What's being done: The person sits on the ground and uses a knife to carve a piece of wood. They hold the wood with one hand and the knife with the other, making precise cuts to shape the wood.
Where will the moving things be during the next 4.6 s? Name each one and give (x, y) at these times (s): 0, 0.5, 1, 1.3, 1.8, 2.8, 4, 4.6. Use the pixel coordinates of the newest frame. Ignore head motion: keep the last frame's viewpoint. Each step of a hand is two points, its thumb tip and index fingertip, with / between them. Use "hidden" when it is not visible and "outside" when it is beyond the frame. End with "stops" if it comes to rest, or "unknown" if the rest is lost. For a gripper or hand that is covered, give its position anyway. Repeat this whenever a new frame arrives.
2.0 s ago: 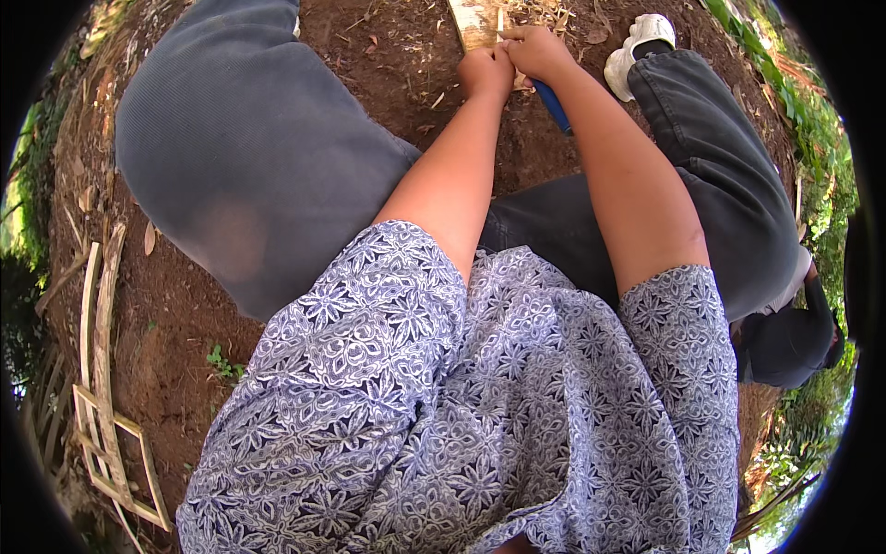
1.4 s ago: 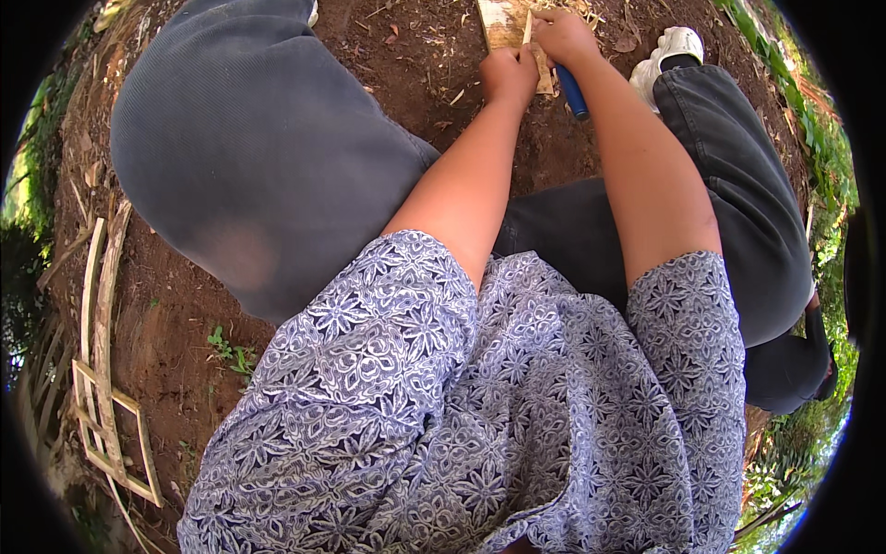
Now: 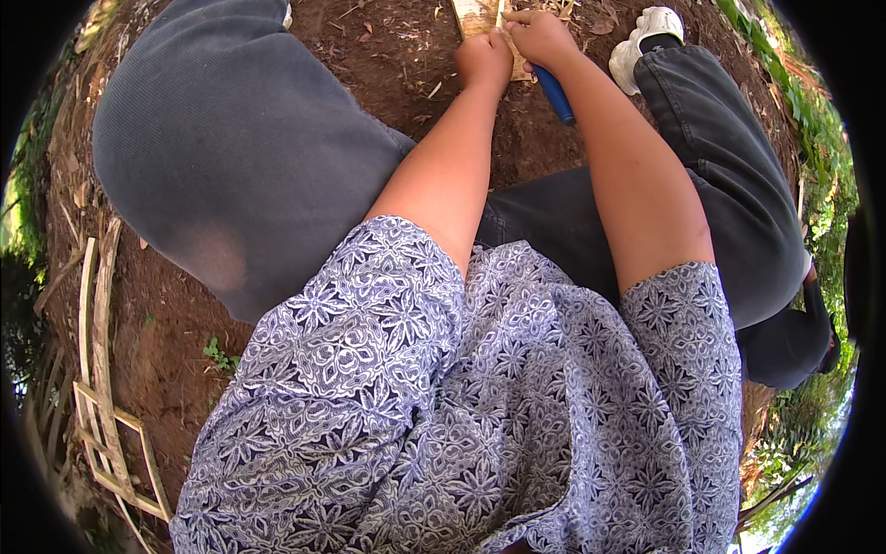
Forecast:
blue-handled carving knife: (543, 76) (540, 70) (540, 77) (541, 55) (544, 78) stops
right hand: (509, 24)/(506, 16) (505, 25)/(497, 16) (511, 31)/(506, 21) (513, 7)/(508, 3) (508, 28)/(506, 20) (513, 27)/(511, 19) (507, 28)/(502, 22) (506, 30)/(500, 24)

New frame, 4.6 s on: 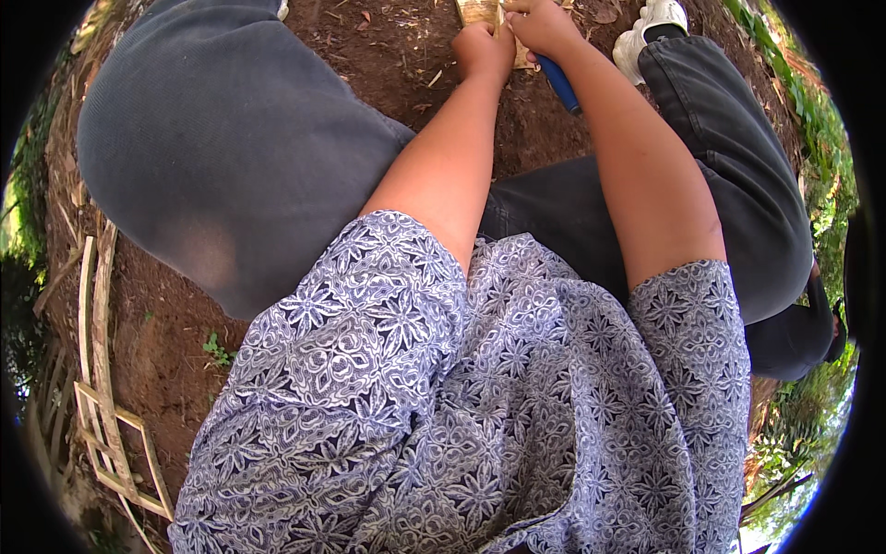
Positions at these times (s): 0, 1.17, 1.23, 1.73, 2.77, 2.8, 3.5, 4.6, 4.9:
blue-handled carving knife: (547, 65) (551, 69) (549, 69) (545, 69) (839, 182) hidden hidden hidden hidden
left hand: (509, 25)/(501, 43) (514, 27)/(497, 41) (512, 30)/(497, 40) (509, 31)/(495, 40) (804, 196)/(801, 166) (821, 242)/(818, 199) unknown

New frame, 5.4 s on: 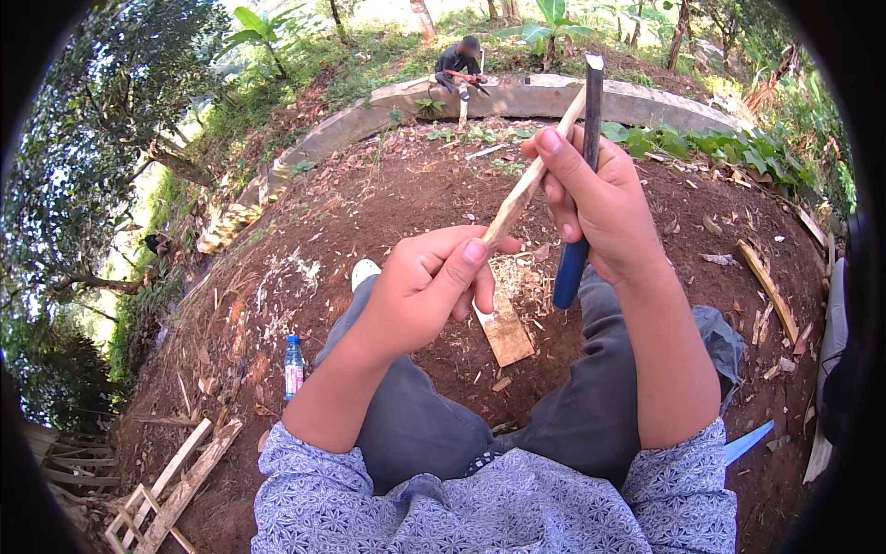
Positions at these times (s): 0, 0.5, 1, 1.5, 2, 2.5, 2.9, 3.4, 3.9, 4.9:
blue-handled carving knife: (586, 184) (594, 186) (585, 191) (579, 202) (561, 242) (607, 264) (605, 265) (562, 294) (553, 288) (542, 357)
thin carved wooden stick: (523, 190) (523, 187) (516, 191) (516, 174) (500, 259) (491, 282) (527, 315) (515, 319) (506, 307) (500, 324)
left hand: (484, 236)/(508, 252) (494, 229)/(501, 214) (471, 226)/(506, 238) (458, 217)/(458, 192) (467, 295)/(459, 350) (471, 362)/(464, 414) (510, 371)/(511, 398) (480, 353)/(474, 398) (494, 348)/(496, 377) (499, 331)/(508, 344)
right hand: (546, 129)/(526, 153) (555, 127)/(527, 144) (544, 136)/(514, 149) (527, 148)/(533, 184) (512, 223)/(486, 241) (570, 217)/(534, 210) (556, 242)/(530, 234) (541, 248)/(522, 257) (534, 248)/(530, 258) (514, 332)/(512, 323)

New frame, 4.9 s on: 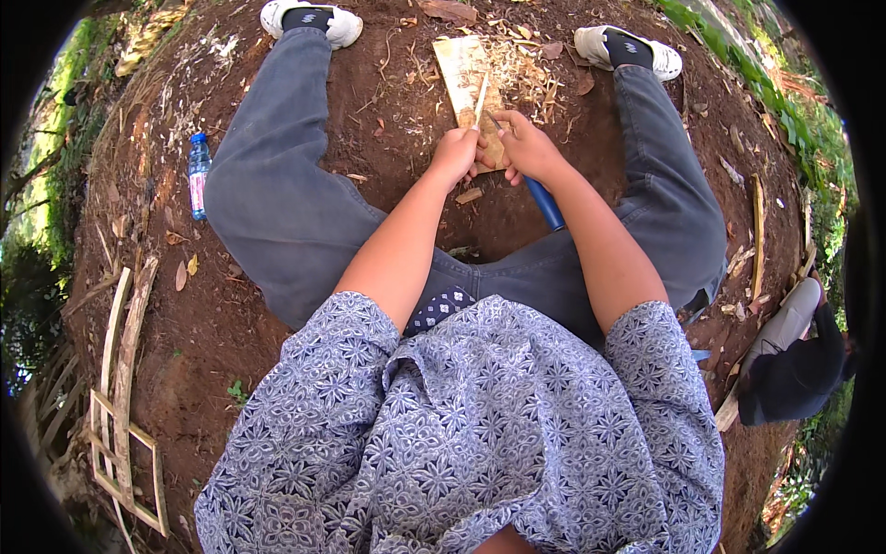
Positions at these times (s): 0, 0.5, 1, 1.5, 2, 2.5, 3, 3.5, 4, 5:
blue-handled carving knife: (529, 176) (524, 175) (523, 184) (525, 192) (520, 184) (517, 184) (512, 179) (509, 179) (510, 169) (506, 152)
left hand: (475, 127)/(482, 144) (491, 129)/(489, 144) (485, 138)/(470, 137) (490, 146)/(478, 149) (484, 153)/(474, 153) (478, 151)/(474, 151) (483, 153)/(480, 151) stops
right hand: (501, 134)/(496, 121) (493, 135)/(493, 125) (497, 142)/(499, 130) (503, 147)/(501, 135) (493, 138)/(488, 127) (497, 143)/(491, 127) (492, 141)/(486, 138) (490, 134)/(485, 124) (489, 130)/(486, 118) (492, 124)/(494, 108)

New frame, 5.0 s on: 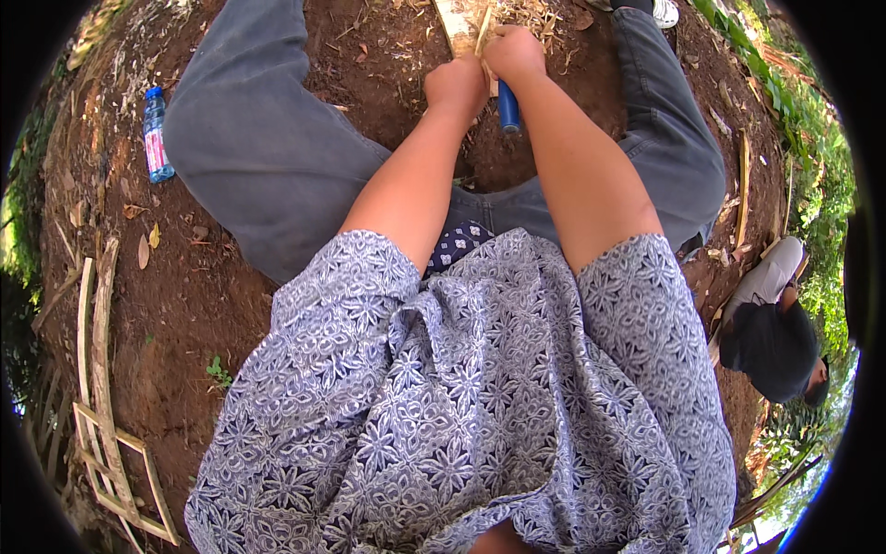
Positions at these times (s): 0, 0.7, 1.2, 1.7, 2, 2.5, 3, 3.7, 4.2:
blue-handled carving knife: (507, 83) (521, 113) (497, 97) (514, 106) (513, 92) (528, 103) (505, 102) (527, 121) (507, 105)
right hand: (494, 53)/(494, 39) (495, 66)/(491, 60) (484, 51)/(484, 48) (494, 57)/(492, 49) (500, 35)/(501, 28) (493, 53)/(493, 49) (490, 47)/(492, 43) (493, 74)/(490, 63) (488, 55)/(488, 50)

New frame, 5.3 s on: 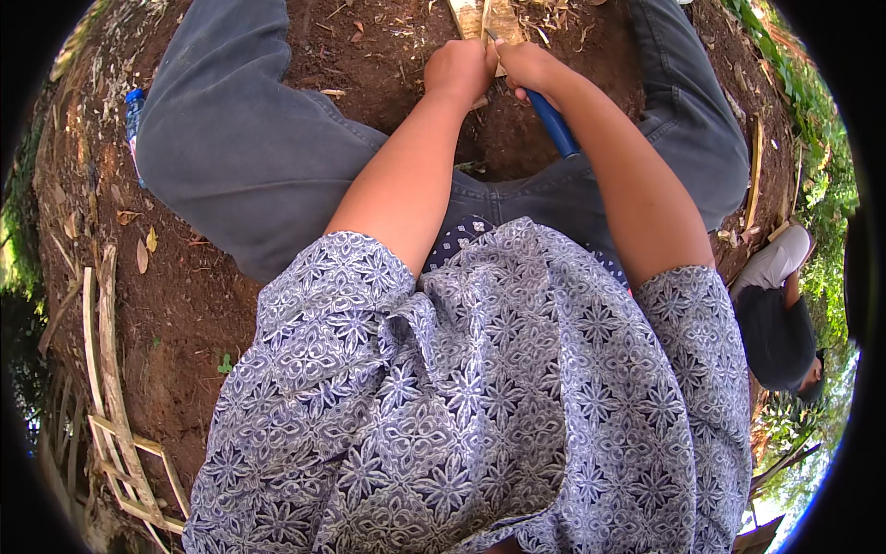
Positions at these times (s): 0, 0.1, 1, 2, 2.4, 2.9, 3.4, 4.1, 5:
blue-handled carving knife: (534, 96) (535, 95) (549, 78) (513, 87) (520, 84) (563, 52) (538, 87) (513, 81) (545, 110)
left hand: (496, 47)/(477, 59) (495, 48)/(478, 58) (490, 54)/(474, 65) (487, 50)/(479, 55) (488, 47)/(479, 55) (480, 47)/(468, 61) (487, 54)/(474, 63) (494, 66)/(481, 70) (488, 49)/(470, 48)
right hand: (497, 43)/(501, 73) (494, 40)/(501, 72) (504, 21)/(515, 56) (494, 26)/(488, 56) (492, 24)/(492, 58) (511, 9)/(523, 24) (493, 39)/(507, 72) (486, 29)/(496, 45) (508, 52)/(514, 82)

